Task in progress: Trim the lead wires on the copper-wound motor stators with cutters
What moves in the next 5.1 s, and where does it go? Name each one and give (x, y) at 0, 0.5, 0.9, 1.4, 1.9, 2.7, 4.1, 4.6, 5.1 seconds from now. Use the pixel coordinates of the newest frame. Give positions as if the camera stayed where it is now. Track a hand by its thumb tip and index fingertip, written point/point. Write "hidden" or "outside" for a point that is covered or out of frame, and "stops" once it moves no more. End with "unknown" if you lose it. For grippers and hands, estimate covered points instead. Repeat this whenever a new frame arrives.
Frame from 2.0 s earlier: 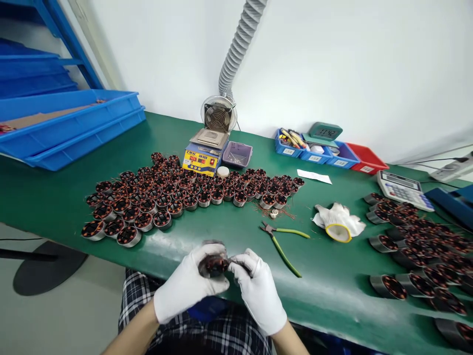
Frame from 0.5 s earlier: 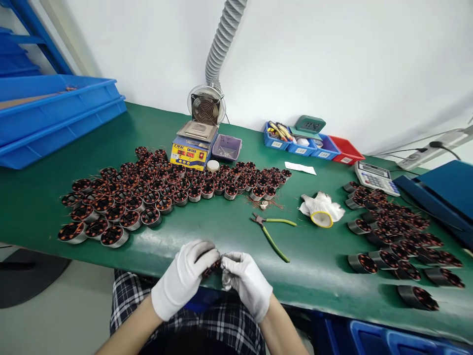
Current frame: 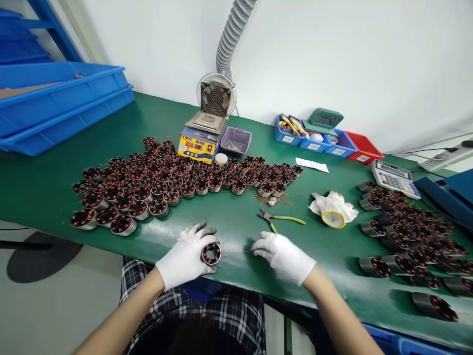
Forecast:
green-handled cutters: (275, 221) (270, 230) (267, 256) (241, 277) (252, 267) (336, 259) (274, 229) stops
copper-wound motor stator: (211, 253) (219, 251) (215, 252) (217, 250) (215, 244) (393, 270) hidden hidden hidden
left hand: (210, 271)/(216, 243) (225, 252)/(228, 255) (226, 253)/(227, 257) (223, 252)/(227, 254) (216, 244)/(220, 242) (299, 296)/(312, 282) unknown
right hand: (256, 246)/(252, 252) (258, 230)/(273, 222) (265, 258)/(259, 250) (230, 273)/(229, 278) (245, 251)/(242, 261) (306, 245)/(306, 258) (366, 218)/(411, 248) (402, 220)/(430, 234) (261, 195)/(265, 188)

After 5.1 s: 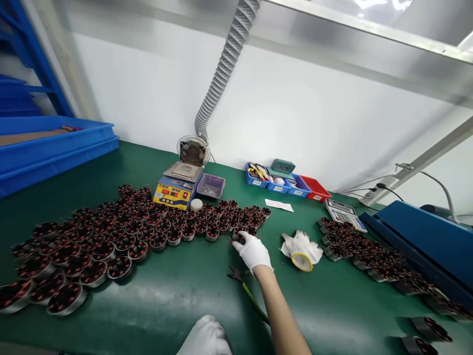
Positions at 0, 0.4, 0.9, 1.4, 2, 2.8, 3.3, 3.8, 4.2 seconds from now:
copper-wound motor stator: (239, 237) (225, 264) (184, 307) (188, 317) (183, 322) stops
left hand: outside (189, 339)/(190, 315) (182, 324)/(183, 282) (185, 338)/(187, 282) (186, 348)/(188, 290) outside/(189, 294) (181, 352)/(189, 295) (181, 349)/(186, 288) outside/(186, 308)
right hand: (233, 241)/(237, 232) (218, 271)/(219, 269) (184, 312)/(192, 291) (198, 282)/(200, 285) (190, 320)/(183, 311) (206, 301)/(208, 285) (192, 299)/(195, 304) (187, 313)/(184, 301) (206, 285)/(208, 290)

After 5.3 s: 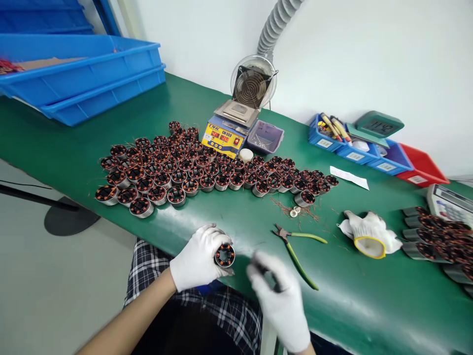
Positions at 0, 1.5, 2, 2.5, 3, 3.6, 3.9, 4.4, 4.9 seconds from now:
copper-wound motor stator: (225, 254) (244, 270) (246, 263) (246, 268) (245, 276) (263, 309) (258, 293) (245, 279) (229, 262)
left hand: (230, 271)/(230, 246) (251, 275)/(243, 232) (236, 258)/(238, 260) (236, 267)/(242, 256) (240, 280)/(243, 256) (235, 284)/(255, 260) (241, 288)/(250, 279) (224, 263)/(246, 259) (215, 264)/(228, 243)
right hand: (252, 263)/(249, 251) (242, 273)/(230, 244) (258, 253)/(257, 263) (247, 263)/(239, 263) (259, 267)/(246, 269) (265, 279)/(258, 291) (259, 278)/(253, 284) (246, 258)/(243, 269) (268, 255)/(260, 258)

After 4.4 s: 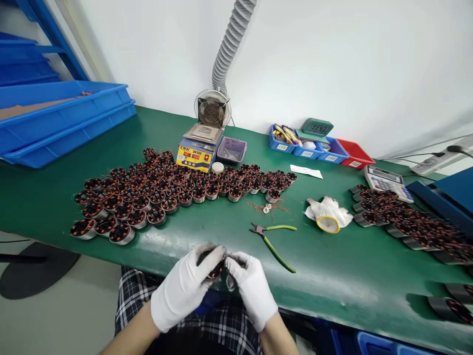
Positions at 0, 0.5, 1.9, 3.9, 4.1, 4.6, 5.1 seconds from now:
green-handled cutters: (268, 237) (268, 237) (239, 283) (278, 246) (267, 237) (263, 233) (263, 233)
copper-wound motor stator: (211, 264) (203, 259) (214, 256) (454, 274) hidden hidden hidden
copper-wound motor stator: (199, 195) (199, 195) (199, 195) (199, 195) (199, 195) (202, 209) (223, 265)
left hand: (206, 267)/(224, 257) (202, 274)/(211, 250) (219, 258)/(222, 262) (284, 290)/(293, 282) (237, 271)/(241, 272) (203, 213)/(205, 211) (219, 278)/(222, 238)
right hand: (225, 257)/(225, 268) (248, 251)/(243, 257) (238, 299)/(235, 301) (273, 248)/(267, 241) (264, 238)/(266, 234) (263, 240)/(264, 232) (224, 254)/(224, 257)

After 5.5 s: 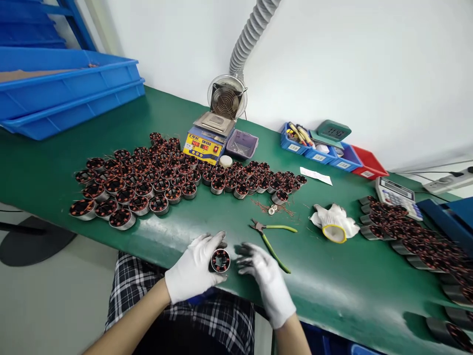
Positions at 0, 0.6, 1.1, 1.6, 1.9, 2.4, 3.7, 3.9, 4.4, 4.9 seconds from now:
left hand: (221, 274)/(224, 234) (224, 270)/(229, 243) (226, 274)/(223, 234) (225, 266)/(224, 241) (226, 265)/(220, 247) (224, 268)/(214, 244) (234, 284)/(233, 237) (219, 264)/(226, 254) (224, 261)/(224, 265) (220, 280)/(222, 247)
right hand: (251, 248)/(246, 243) (242, 247)/(244, 254) (215, 245)/(215, 248) (229, 244)/(226, 247) (234, 256)/(229, 259) (256, 248)/(252, 248) (229, 274)/(223, 247) (230, 263)/(223, 267) (249, 259)/(245, 257) (236, 262)/(225, 256)

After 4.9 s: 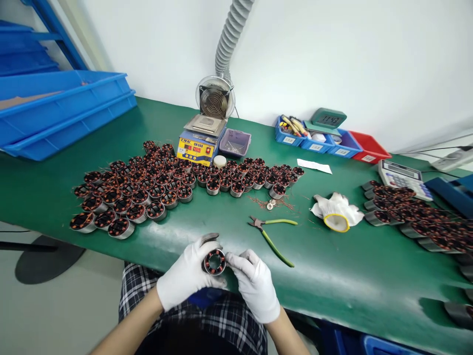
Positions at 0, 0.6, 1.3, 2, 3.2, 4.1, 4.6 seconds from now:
green-handled cutters: (267, 231) (267, 231) (267, 231) (267, 231) (253, 292) (271, 246) (365, 234)
copper-wound motor stator: (214, 262) (215, 280) (213, 280) (210, 259) (222, 259) (204, 257) (220, 261)
left hand: (221, 280)/(221, 247) (218, 285)/(234, 266) (217, 282)/(226, 264) (210, 272)/(217, 248) (224, 256)/(226, 261) (214, 252)/(216, 245) (221, 266)/(230, 256)
right hand: (235, 260)/(224, 256) (238, 266)/(236, 280) (234, 270)/(236, 282) (226, 257)/(221, 261) (250, 302)/(252, 305) (268, 240)/(262, 239) (360, 232)/(341, 231)

